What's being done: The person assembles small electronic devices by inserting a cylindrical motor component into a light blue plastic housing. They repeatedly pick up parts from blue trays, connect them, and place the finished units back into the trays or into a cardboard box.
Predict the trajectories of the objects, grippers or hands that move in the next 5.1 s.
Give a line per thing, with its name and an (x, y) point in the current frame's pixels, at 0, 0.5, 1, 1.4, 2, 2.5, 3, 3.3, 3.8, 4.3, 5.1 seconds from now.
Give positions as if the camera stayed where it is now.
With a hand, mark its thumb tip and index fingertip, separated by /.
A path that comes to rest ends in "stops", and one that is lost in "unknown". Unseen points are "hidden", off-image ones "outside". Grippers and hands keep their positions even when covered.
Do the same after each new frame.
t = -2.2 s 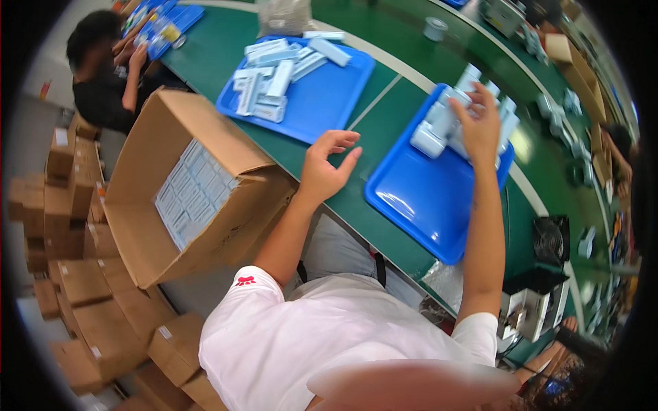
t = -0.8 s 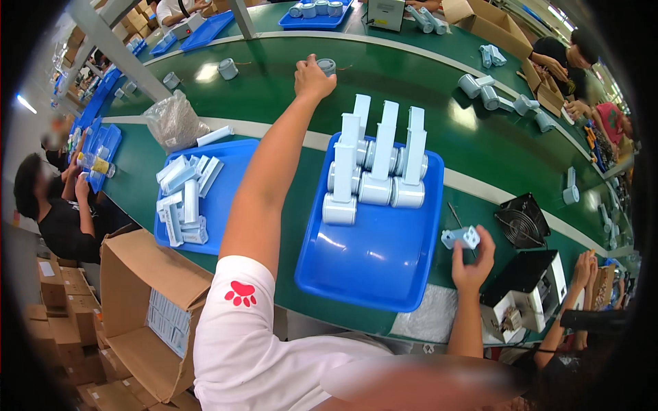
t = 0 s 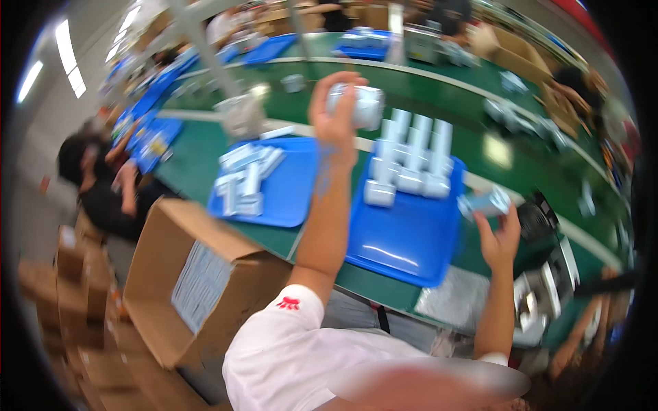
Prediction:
light blue cylindrical motor: (357, 106) (443, 169) (442, 171) (437, 163) (437, 166) (414, 203) (398, 200) stops
light blue plastic housing: (483, 203) (558, 182) (534, 170) (499, 176) (490, 181) (432, 163) (404, 171) stops
light blue cylindrical motor: (293, 83) (293, 83) (293, 83) (293, 83) (293, 83) (293, 83) (293, 83) (293, 83) (293, 83) (293, 83) (311, 86)
light blue plastic housing: (252, 180) (252, 180) (252, 180) (252, 180) (252, 180) (252, 180) (252, 180) (251, 178) (249, 190) (419, 178) (487, 157)
left hand: (349, 89)/(349, 76) (460, 169)/(463, 146) (463, 184)/(467, 149) (467, 192)/(462, 143) (460, 186)/(467, 139) (411, 194)/(405, 145) (268, 193)/(251, 183) (253, 191)/(241, 185) (254, 193)/(242, 187) (380, 162)/(382, 134) (318, 89)/(306, 77)
right hand: (477, 213)/(487, 190) (541, 187)/(583, 158) (514, 178)/(560, 140) (472, 190)/(527, 143) (461, 189)/(514, 167) (425, 181)/(436, 141) (407, 173)/(415, 144) (420, 165)/(424, 141) (371, 223)/(363, 204) (406, 194)/(415, 153) (486, 163)/(503, 147)

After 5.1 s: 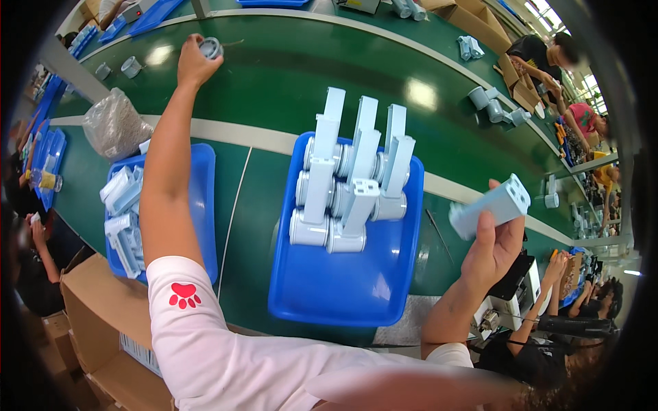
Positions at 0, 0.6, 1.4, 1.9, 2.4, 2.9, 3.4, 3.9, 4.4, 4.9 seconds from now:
light blue cylindrical motor: (210, 48) (398, 254) (422, 296) (420, 300) (425, 284) (422, 277) (413, 269) (396, 259) (379, 237) (379, 237)
light blue plastic housing: (490, 208) (517, 357) (514, 364) (495, 354) (500, 344) (501, 344) (492, 339) (424, 235) (397, 210) (394, 200)
left hand: (218, 53)/(202, 38) (394, 272)/(409, 199) (412, 287)/(458, 254) (417, 301)/(478, 240) (416, 294)/(478, 238) (418, 291)/(479, 239) (433, 263)/(471, 239) (372, 240)/(355, 159) (231, 99)/(218, 83) (167, 80)/(159, 58)
right hand: (484, 211)/(506, 183) (472, 329)/(527, 303) (476, 343)/(529, 315) (463, 329)/(508, 308) (470, 323)/(513, 301) (469, 325)/(515, 307) (460, 320)/(506, 300) (416, 234)/(426, 190) (407, 192)/(413, 157) (417, 194)/(423, 173)

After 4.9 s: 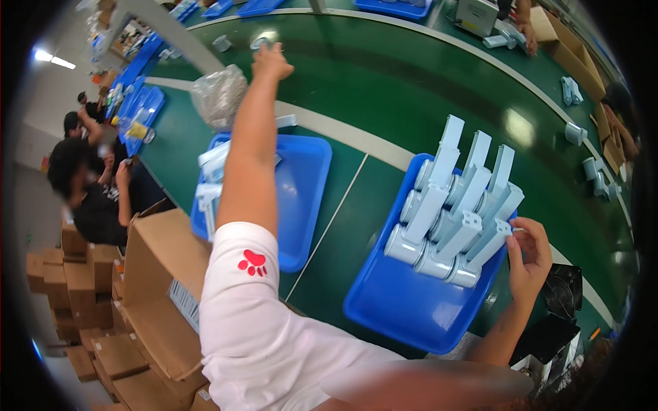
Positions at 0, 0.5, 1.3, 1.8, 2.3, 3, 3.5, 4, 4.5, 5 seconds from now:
light blue cylindrical motor: (262, 43) (277, 49) (304, 24) (204, 350) (263, 362) hidden outside outside outside (488, 410)
light blue plastic housing: (209, 214) (209, 214) (209, 214) (209, 214) (221, 209) (570, 353) hidden outside (553, 392) (533, 384)
left hand: (284, 67)/(276, 46) (266, 57)/(260, 38) (288, 35)/(284, 19) (239, 254)/(274, 240) (287, 330)/(294, 307) (441, 268)/(436, 214) (510, 288)/(538, 270) (516, 290)/(546, 278) (512, 289)/(544, 280) (498, 314)/(524, 282)
right hand: (507, 240)/(517, 221) (507, 229)/(510, 220) (523, 249)/(528, 241) (316, 262)/(303, 249) (222, 210)/(219, 202) (553, 332)/(591, 294) unknown

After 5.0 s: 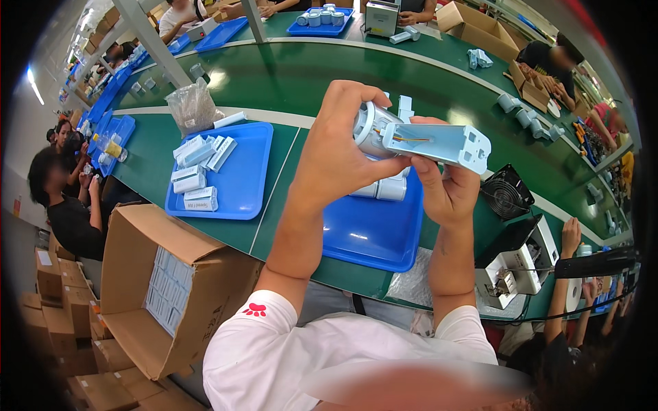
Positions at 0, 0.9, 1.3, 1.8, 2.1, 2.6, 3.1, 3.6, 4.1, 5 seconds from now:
light blue cylindrical motor: (376, 129) (376, 139) (377, 151) (331, 206) stops
light blue plastic housing: (436, 145) (422, 155) (423, 146) (336, 181) (332, 174) stops
left hand: (401, 158)/(383, 104) (402, 146)/(401, 109) (399, 176)/(398, 118) (344, 212)/(326, 179) (321, 216)/(309, 192) (232, 185)/(219, 175) (232, 191)/(222, 176) (231, 186)/(223, 176) (232, 187)/(223, 179) (228, 182)/(184, 182)
right hand: (411, 161)/(409, 137) (402, 164)/(407, 126) (404, 160)/(402, 140) (337, 188)/(344, 168) (332, 177)/(340, 162) (340, 174)/(340, 137) (359, 172)/(356, 138) (367, 206)/(361, 186) (363, 236)/(359, 228) (364, 237)/(360, 227)

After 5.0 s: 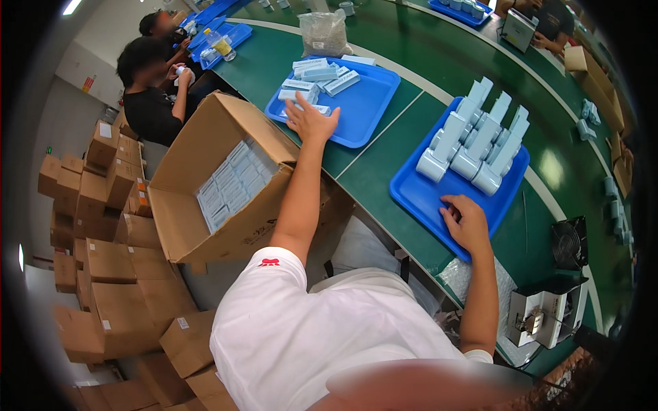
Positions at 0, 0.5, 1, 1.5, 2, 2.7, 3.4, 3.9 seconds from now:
pair of light blue Speed FAN housings: (314, 111) (322, 110) (328, 113) (328, 113) (328, 114) (330, 114) (341, 117) (344, 121)
left hand: (337, 110)/(294, 93) (335, 112)/(299, 91) (342, 113)/(306, 91) (343, 115)/(310, 91) (345, 115)/(311, 93) (346, 117)/(313, 92) (359, 121)/(326, 94) (346, 131)/(329, 103)
right hand: (444, 212)/(445, 202) (441, 213)/(442, 203) (505, 194)/(507, 190) (496, 190)/(498, 184) (486, 176)/(487, 166) (488, 181)/(486, 172) (495, 184)/(493, 176) (499, 180)/(497, 172)

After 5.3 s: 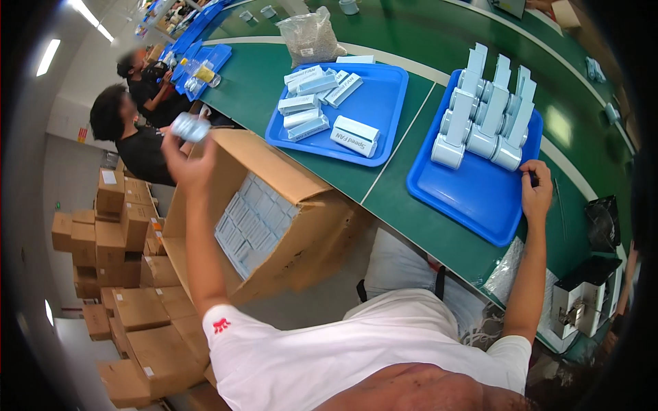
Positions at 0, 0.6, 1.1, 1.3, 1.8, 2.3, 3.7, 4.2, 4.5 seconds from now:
small stack of light blue housings: (190, 127) (361, 101) stops
bunch of light blue housings: hidden hidden hidden hidden hidden (253, 233) (192, 128) (360, 63) (361, 71)
left hand: (214, 131)/(180, 120) (296, 79)/(294, 51) (249, 236)/(241, 219) (254, 238)/(244, 220) (259, 242)/(249, 221) (274, 252)/(251, 221) (204, 147)/(191, 120) (344, 76)/(355, 49) (345, 80)/(356, 52)

